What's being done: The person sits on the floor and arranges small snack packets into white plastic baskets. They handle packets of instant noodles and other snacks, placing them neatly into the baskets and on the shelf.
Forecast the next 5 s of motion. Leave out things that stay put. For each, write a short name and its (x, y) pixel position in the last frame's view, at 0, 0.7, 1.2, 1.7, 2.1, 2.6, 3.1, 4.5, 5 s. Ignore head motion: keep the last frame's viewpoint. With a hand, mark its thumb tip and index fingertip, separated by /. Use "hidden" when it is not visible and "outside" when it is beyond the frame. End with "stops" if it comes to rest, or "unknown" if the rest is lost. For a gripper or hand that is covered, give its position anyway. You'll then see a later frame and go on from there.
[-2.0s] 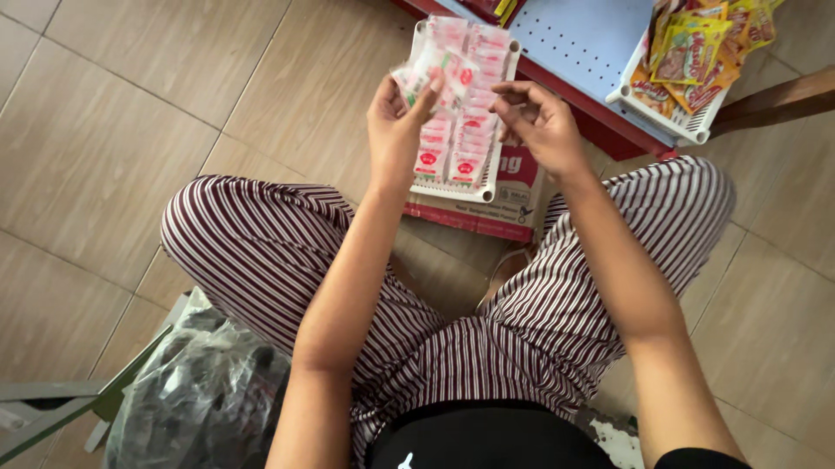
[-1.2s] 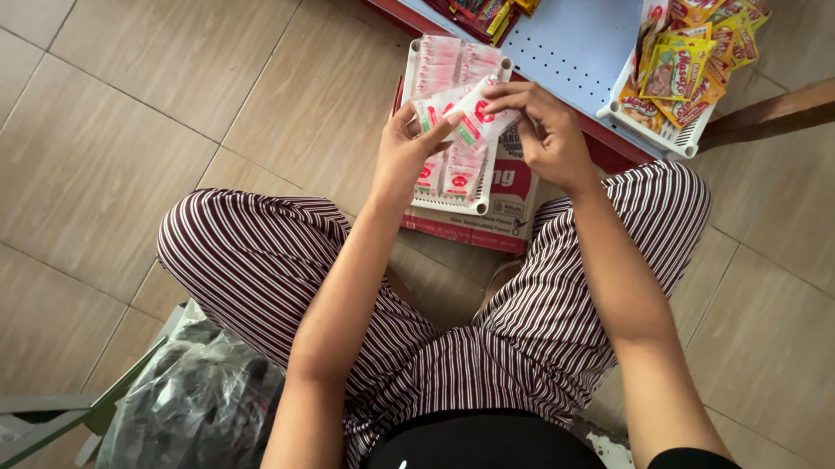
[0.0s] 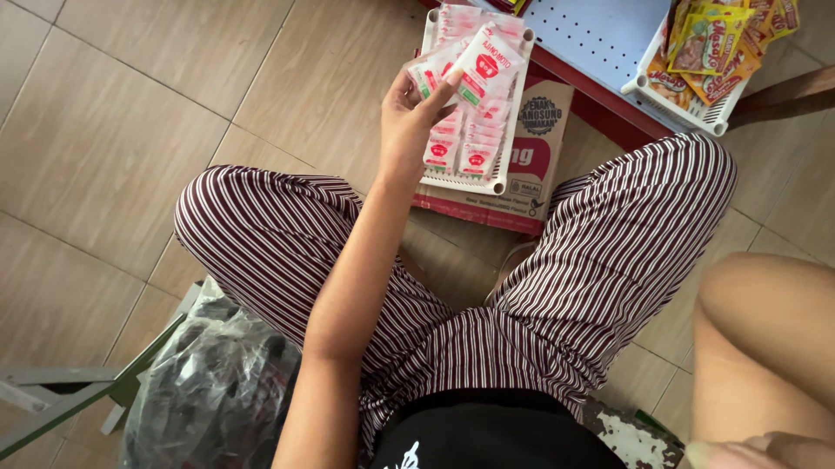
white sachet with red logo: (484, 68) (482, 68) (484, 70) (489, 84) (448, 134) (437, 158) stops
white sachet with red logo: (434, 70) (432, 71) (434, 71) (433, 69) (395, 52) (398, 55) (439, 73) (469, 161) hidden
left hand: (451, 79)/(443, 61) (451, 77)/(445, 62) (450, 80)/(444, 61) (436, 67)/(430, 54) (386, 54)/(389, 49) (389, 57)/(394, 50) (420, 71)/(426, 62) (433, 148)/(436, 74) (444, 149)/(432, 67)
right hand: (605, 361)/(615, 337) (570, 283)/(577, 242) (532, 69)/(560, 16) (508, 90)/(509, 85) (461, 135)/(460, 130) (442, 154)/(446, 150) (480, 117)/(480, 102) (480, 156)/(487, 157) (448, 165)/(465, 117)

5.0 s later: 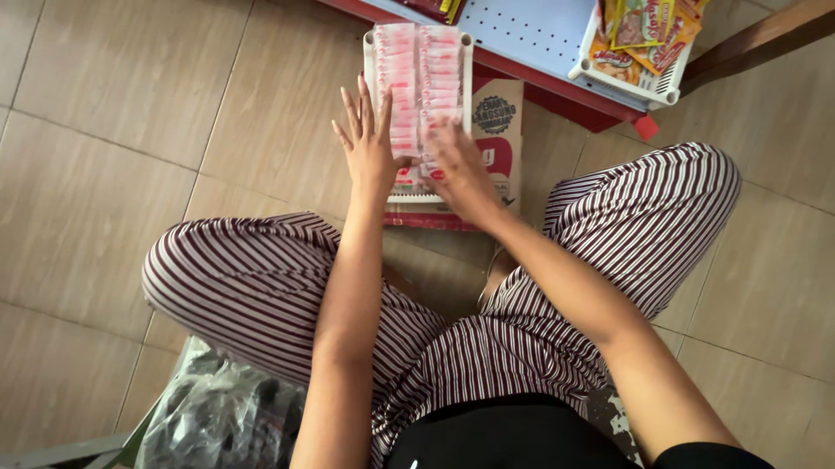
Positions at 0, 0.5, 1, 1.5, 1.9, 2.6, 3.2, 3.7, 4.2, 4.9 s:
white sachet with red logo and printed back: hidden hidden hidden (603, 29) (525, 42) (441, 79) (428, 71) (408, 64) (454, 101) (442, 98)
white sachet with red logo: hidden hidden outside outside outside outside (531, 12) (459, 132) (489, 117) (473, 118)
left hand: (414, 163)/(388, 88) (416, 169)/(386, 91) (487, 137)/(473, 68) (499, 119)/(491, 65) (509, 109)/(489, 53) (449, 93)/(447, 93) (438, 89)/(435, 97) (413, 93)/(410, 76) (465, 126)/(460, 102) (454, 112)/(434, 122)
right hand: (420, 179)/(428, 131) (421, 168)/(430, 123) (575, 50)/(579, 19) (589, 48)/(618, 31) (560, 53)/(547, 42) (562, 31)/(592, 2) (526, 37)/(529, 9) (469, 129)/(465, 108) (494, 97)/(491, 97) (475, 128)/(470, 127)

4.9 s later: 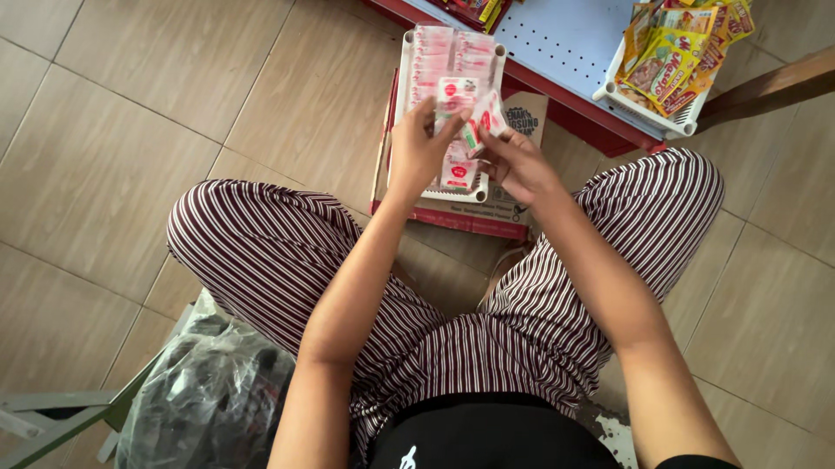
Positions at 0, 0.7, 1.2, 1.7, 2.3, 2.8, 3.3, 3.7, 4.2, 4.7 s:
white sachet with red logo and printed back: (457, 98) (379, 60) (389, 66) (392, 64) (402, 66) (497, 113) (507, 120) (525, 115) (501, 115) (506, 125)
white sachet with red logo: (485, 122) (456, 142) (423, 169) (422, 171) (426, 170) (426, 170) (426, 170) hidden hidden hidden
left hand: (467, 113)/(447, 120) (389, 71)/(394, 61) (396, 73)/(403, 64) (400, 72)/(406, 67) (396, 75)/(412, 73) (487, 114)/(486, 120) (427, 156)/(420, 82) (472, 122)/(460, 93) (486, 128)/(479, 108) (480, 134)/(481, 127)
right hand: (486, 132)/(481, 131) (446, 160)/(458, 135) (421, 188)/(432, 160) (415, 185)/(427, 145) (423, 156)/(445, 105) (511, 124)/(512, 119) (520, 120)/(522, 124) (533, 120)/(524, 117) (546, 103)/(519, 95) (524, 115)/(521, 109)

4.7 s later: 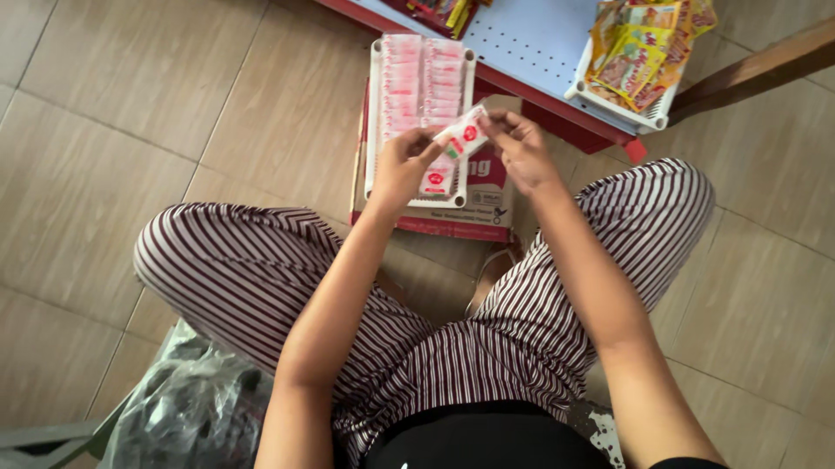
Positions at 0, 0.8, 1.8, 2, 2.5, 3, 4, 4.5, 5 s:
white plastic basket of pink-and-white sachets: (419, 122) (419, 122) (419, 122) (419, 122) (419, 122) (419, 122) (426, 134) (500, 94) (518, 79)
white sachet with red logo and printed back: (466, 135) (435, 180) (433, 178) (535, 66) stops
left hand: (442, 145)/(444, 137) (421, 127)/(410, 107) (394, 166)/(391, 110) (396, 164)/(390, 110) (397, 162)/(393, 116) (415, 147)/(396, 112) (373, 147)/(372, 140) (448, 89)/(451, 81) (474, 114)/(459, 76)
right hand: (485, 124)/(482, 118) (435, 186)/(432, 176) (435, 199)/(434, 168) (438, 188)/(431, 162) (432, 182)/(431, 135) (417, 174)/(433, 121) (461, 179)/(469, 163) (522, 146)/(533, 135) (536, 129)/(547, 123)

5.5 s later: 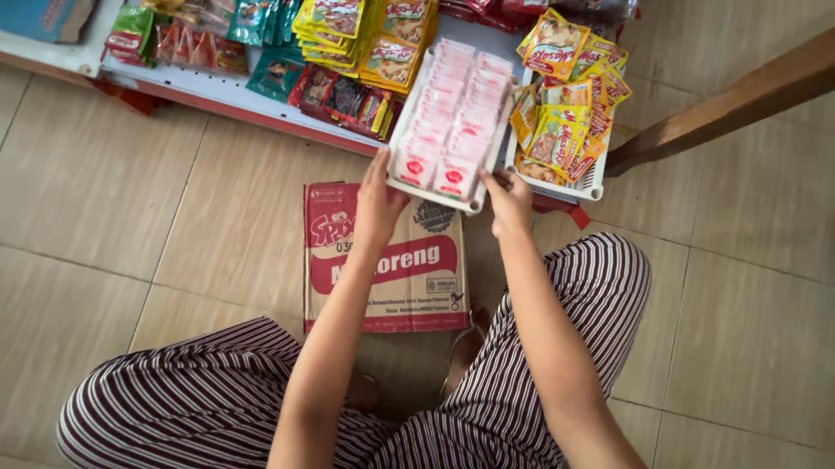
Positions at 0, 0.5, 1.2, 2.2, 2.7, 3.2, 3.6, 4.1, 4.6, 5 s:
white plastic basket of pink-and-white sachets: (454, 122) (455, 93) (463, 76) (464, 90) stops
white plastic basket of colourful packets: (561, 128) (561, 128) (561, 128) (560, 160) (562, 171) (453, 199) (351, 231) (342, 229) (335, 257) (335, 257)
bunch of yellow and orange seasoning packets: (565, 104) (565, 104) (565, 104) (565, 104) (565, 104) (565, 104) (565, 104) (565, 104) (565, 104) (369, 209)
left hand: (410, 190)/(384, 146) (399, 159)/(383, 117) (428, 170)/(411, 130) (513, 196)/(505, 172) (512, 204)/(508, 177) (407, 268)/(386, 233) (325, 285)/(308, 266) (332, 271)/(285, 239) (306, 261)/(267, 219) (337, 261)/(303, 230)
right hand: (482, 173)/(489, 169) (445, 187)/(489, 166) (485, 177)/(503, 156) (589, 186)/(604, 171) (603, 194)/(610, 194) (513, 207)/(522, 202) (407, 223)/(419, 219) (396, 207)/(423, 179) (340, 207)/(347, 166) (341, 202)/(348, 166)

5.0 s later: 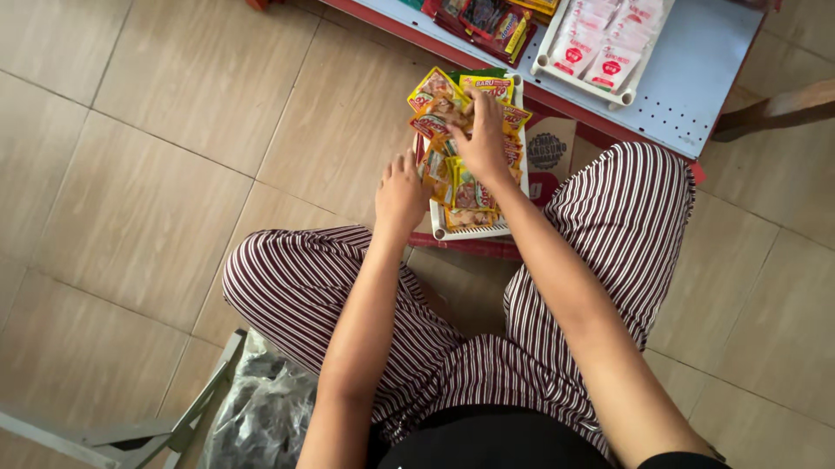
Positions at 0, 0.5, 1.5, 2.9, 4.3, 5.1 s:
white plastic basket of colourful packets: (478, 156) (478, 156) (478, 156) (478, 156) (450, 164) (426, 153)
bunch of yellow and orange seasoning packets: (467, 143) (454, 148) (455, 168) (458, 177) (478, 163) (456, 149)
left hand: (435, 186)/(408, 150) (419, 165)/(414, 150) (410, 158)/(409, 138) (434, 210)/(429, 168) (408, 167)/(396, 158) (386, 161)/(373, 155)
right hand: (449, 127)/(466, 89) (447, 115)/(459, 98) (493, 144)/(499, 131) (471, 166)/(475, 154) (483, 170)/(501, 134) (466, 158)/(488, 116)

